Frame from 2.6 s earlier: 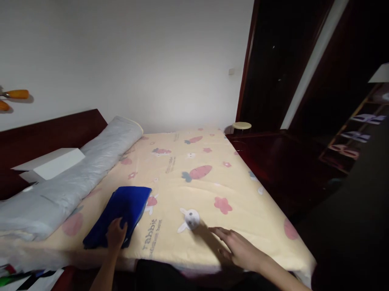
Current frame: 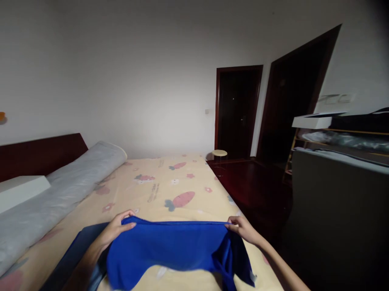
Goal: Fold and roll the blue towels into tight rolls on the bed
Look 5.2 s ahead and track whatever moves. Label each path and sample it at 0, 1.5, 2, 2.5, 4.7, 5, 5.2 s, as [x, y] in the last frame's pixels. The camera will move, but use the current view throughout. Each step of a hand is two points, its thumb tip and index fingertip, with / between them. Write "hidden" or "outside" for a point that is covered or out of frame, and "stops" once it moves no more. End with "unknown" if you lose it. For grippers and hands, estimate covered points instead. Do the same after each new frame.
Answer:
bright blue towel: [179, 246] [183, 248] [181, 225] [182, 233] [184, 264] stops
left hand: [135, 221]/[133, 218] [109, 225]/[109, 225] [109, 219]/[107, 223] [106, 224]/[107, 223] unknown
right hand: [222, 224]/[229, 229] [249, 216]/[247, 222] [244, 200]/[244, 205] [245, 207]/[244, 212] [268, 288]/[270, 289] [236, 249]/[234, 249] [201, 256]/[195, 243]

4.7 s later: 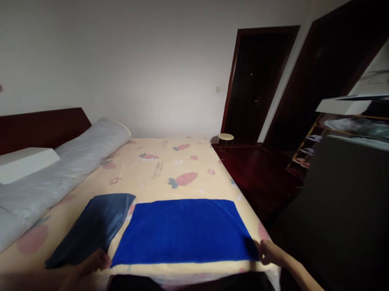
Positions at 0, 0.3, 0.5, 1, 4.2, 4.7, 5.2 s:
right hand: [261, 258]/[263, 260] [235, 226]/[233, 226] [202, 228]/[196, 217] [229, 241]/[233, 230] [229, 209]/[231, 204] [189, 210]/[189, 203] [221, 207]/[224, 200]

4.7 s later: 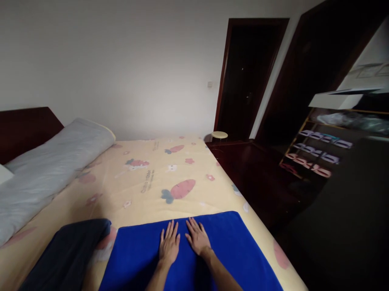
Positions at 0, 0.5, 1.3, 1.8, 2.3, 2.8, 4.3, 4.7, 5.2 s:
right hand: [188, 232]/[187, 220] [226, 222]/[228, 212] [223, 224]/[225, 214] [217, 223]/[219, 213] [229, 254]/[231, 238] [219, 260]/[221, 240] [253, 263]/[257, 251] [188, 268]/[183, 251] [192, 279]/[184, 257]

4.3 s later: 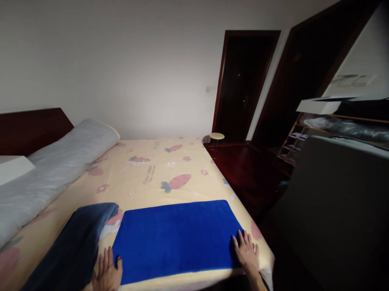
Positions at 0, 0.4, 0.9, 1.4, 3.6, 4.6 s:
left hand: [115, 256]/[108, 243] [172, 243]/[177, 227] [173, 252]/[178, 233] [173, 250]/[179, 232] unknown
right hand: [234, 237]/[239, 230] [181, 241]/[178, 228] [184, 249]/[178, 233] [185, 246]/[181, 231] [233, 243]/[232, 229] [226, 232]/[224, 220]

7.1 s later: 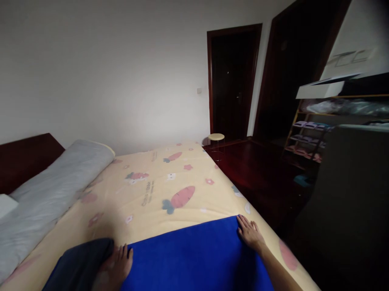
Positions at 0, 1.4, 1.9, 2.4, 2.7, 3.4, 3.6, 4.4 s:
bright blue towel: [188, 261] [188, 261] [195, 273] [184, 263] [160, 240] [146, 282] [146, 273] [153, 263]
left hand: [132, 258]/[133, 248] [188, 234]/[183, 230] [189, 230]/[184, 226] [159, 200]/[159, 203] [77, 213]/[79, 209] [8, 259]/[20, 245] [19, 246]/[30, 236] [52, 248]/[64, 227]
right hand: [240, 228]/[237, 218] outside/[182, 279] [168, 234]/[167, 227] [226, 280]/[219, 268] [230, 208]/[224, 200] [213, 188]/[208, 183] [207, 189]/[206, 181] [206, 190]/[206, 181]

